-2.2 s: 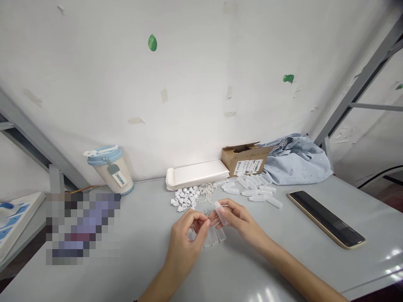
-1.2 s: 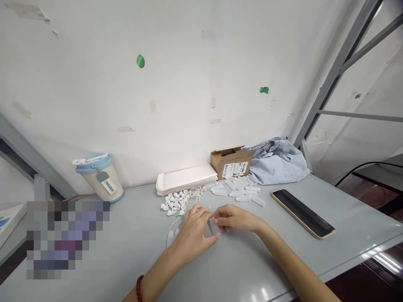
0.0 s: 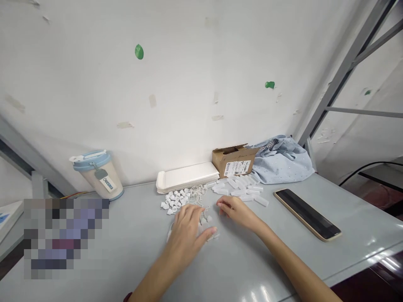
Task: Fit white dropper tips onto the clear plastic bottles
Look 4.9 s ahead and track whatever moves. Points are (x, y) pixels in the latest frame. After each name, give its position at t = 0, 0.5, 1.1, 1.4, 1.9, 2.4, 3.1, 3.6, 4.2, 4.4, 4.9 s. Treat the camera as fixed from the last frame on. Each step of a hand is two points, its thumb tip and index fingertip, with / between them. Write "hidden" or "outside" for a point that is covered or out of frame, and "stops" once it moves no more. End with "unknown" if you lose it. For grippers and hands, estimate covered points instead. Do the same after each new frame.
clear plastic dropper bottle: (222, 191) (219, 191) (216, 195) (214, 197) (204, 214) (203, 215) (191, 205) (185, 203) (184, 203) (184, 203) (192, 214)
white dropper tip: hidden hidden (189, 190) (190, 192) (192, 212) (194, 212) (182, 205) (178, 204) (182, 208) (183, 209) (187, 213)
left hand: (212, 227)/(208, 212) (195, 198)/(199, 200) (190, 190)/(195, 188) (191, 190)/(193, 190) (193, 211)/(194, 214) (195, 212)/(197, 212) (182, 205)/(183, 208) (177, 204)/(177, 208) (176, 204)/(176, 209) (175, 205)/(176, 209) (192, 213)/(189, 213)
right hand: (220, 204)/(218, 211) (226, 197)/(217, 191) (220, 200)/(215, 195) (218, 200)/(213, 195) (206, 218)/(202, 213) (205, 216)/(203, 212) outside outside/(140, 298) outside outside (199, 215)/(196, 204)

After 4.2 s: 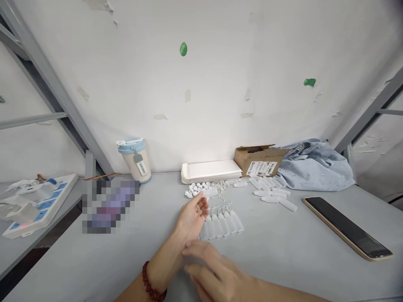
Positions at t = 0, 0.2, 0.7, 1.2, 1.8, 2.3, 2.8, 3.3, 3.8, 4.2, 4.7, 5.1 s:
clear plastic dropper bottle: (211, 193) (210, 193) (221, 203) (230, 208) (234, 206) (236, 212) (238, 211) (248, 214) (247, 218) stops
white dropper tip: (208, 197) (210, 199) (214, 202) (222, 203) (228, 197) (227, 201) (232, 200) hidden hidden hidden (240, 210) (240, 210)
left hand: (201, 194)/(202, 197) (201, 194)/(202, 197) (220, 203)/(216, 203) (222, 203)/(225, 203) (224, 208)/(224, 202) (230, 219)/(228, 199) (231, 218)/(237, 203) (244, 219)/(248, 207) (243, 224)/(245, 216) (243, 228)/(244, 217) (229, 201)/(230, 196) (214, 200)/(224, 202)
right hand: (192, 276)/(180, 272) (185, 300)/(172, 292) (226, 206)/(224, 195) (230, 216)/(225, 201) (233, 207)/(227, 200) (234, 206)/(222, 206) (232, 207)/(225, 207) (241, 208)/(245, 214) (245, 212)/(245, 218) (247, 214)/(243, 218) (251, 200)/(246, 200) (274, 199)/(259, 192)

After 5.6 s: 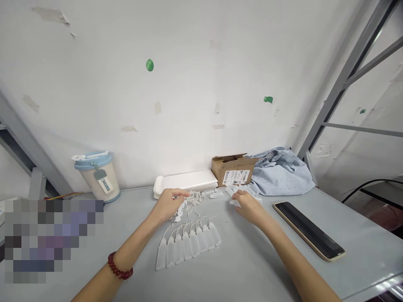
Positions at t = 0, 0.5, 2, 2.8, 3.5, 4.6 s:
clear plastic dropper bottle: (234, 201) (233, 203) (211, 205) (212, 211) (208, 213) (213, 209)
white dropper tip: (188, 195) (189, 197) (204, 205) (209, 205) (204, 206) (209, 198)
left hand: (183, 197)/(191, 196) (187, 196)/(193, 196) (197, 208)/(206, 208) (208, 207)/(212, 213) (207, 207)/(207, 214) (209, 214)/(210, 195)
right hand: (241, 206)/(233, 201) (237, 206)/(231, 204) (213, 208)/(210, 199) (211, 213)/(208, 209) (209, 219)/(205, 208) (215, 205)/(208, 202)

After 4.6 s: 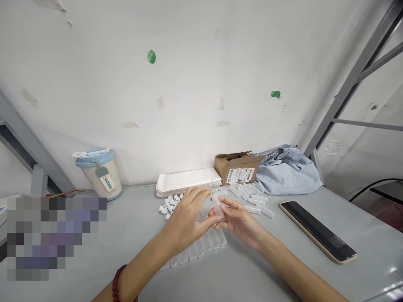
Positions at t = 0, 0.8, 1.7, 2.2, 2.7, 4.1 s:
clear plastic dropper bottle: (218, 208) (220, 218) (226, 232) stops
clear plastic dropper bottle: hidden hidden hidden hidden (256, 202) (238, 202)
white dropper tip: (214, 197) hidden hidden (222, 222) stops
left hand: (215, 213)/(215, 194) (220, 226)/(222, 209) (230, 241)/(229, 228) (214, 219)/(214, 217) (188, 194)/(195, 198) (197, 202)/(208, 189)
right hand: (221, 204)/(213, 201) (217, 211)/(216, 210) (232, 225)/(228, 231) (237, 216)/(236, 220) (263, 205)/(262, 201) (238, 203)/(239, 207)

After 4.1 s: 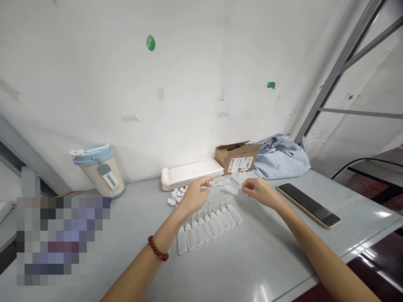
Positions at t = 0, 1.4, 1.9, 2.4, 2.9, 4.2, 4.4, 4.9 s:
clear plastic dropper bottle: (242, 188) (221, 192) (224, 195) (226, 206) (216, 243) (241, 210) stops
white dropper tip: (211, 182) (215, 186) (221, 189) (224, 194) (211, 227) (237, 202) stops
row of clear dropper bottles: (201, 232) (201, 232) (201, 232) (201, 232) (201, 232) (201, 232) (201, 232) (216, 234)
left hand: (206, 191)/(214, 179) (216, 186)/(218, 183) (223, 189)/(223, 186) (218, 207)/(229, 190) (212, 255)/(213, 231) (245, 216)/(242, 202) (244, 220)/(240, 204) (192, 260)/(186, 217)
right hand: (242, 189)/(244, 193) (226, 193)/(222, 190) (227, 199)/(221, 191) (229, 206)/(220, 193) (222, 249)/(209, 231) (242, 199)/(244, 205) (242, 205)/(244, 209) (245, 235)/(229, 194)

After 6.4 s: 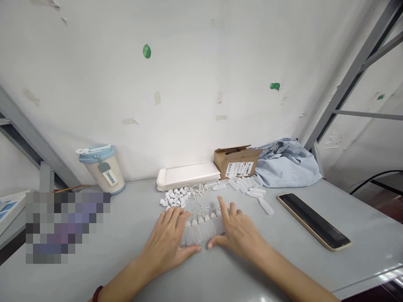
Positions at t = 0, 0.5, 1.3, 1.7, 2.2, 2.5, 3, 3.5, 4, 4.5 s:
row of clear dropper bottles: (195, 232) (195, 231) (193, 229) (192, 229) (190, 231) (185, 231) stops
left hand: (198, 246)/(192, 217) (202, 242)/(195, 217) (195, 242)/(188, 217) (196, 243)/(188, 217) (190, 244)/(184, 216) (177, 247)/(171, 218) (175, 248)/(166, 217) (167, 246)/(166, 225) (163, 240)/(159, 223) (163, 212)/(166, 211)
right hand: (205, 240)/(219, 198) (203, 238)/(215, 200) (218, 246)/(216, 199) (214, 243)/(214, 199) (222, 248)/(217, 197) (231, 244)/(222, 196) (223, 246)/(219, 196) (232, 243)/(223, 196) (231, 231)/(228, 191) (223, 191)/(216, 185)

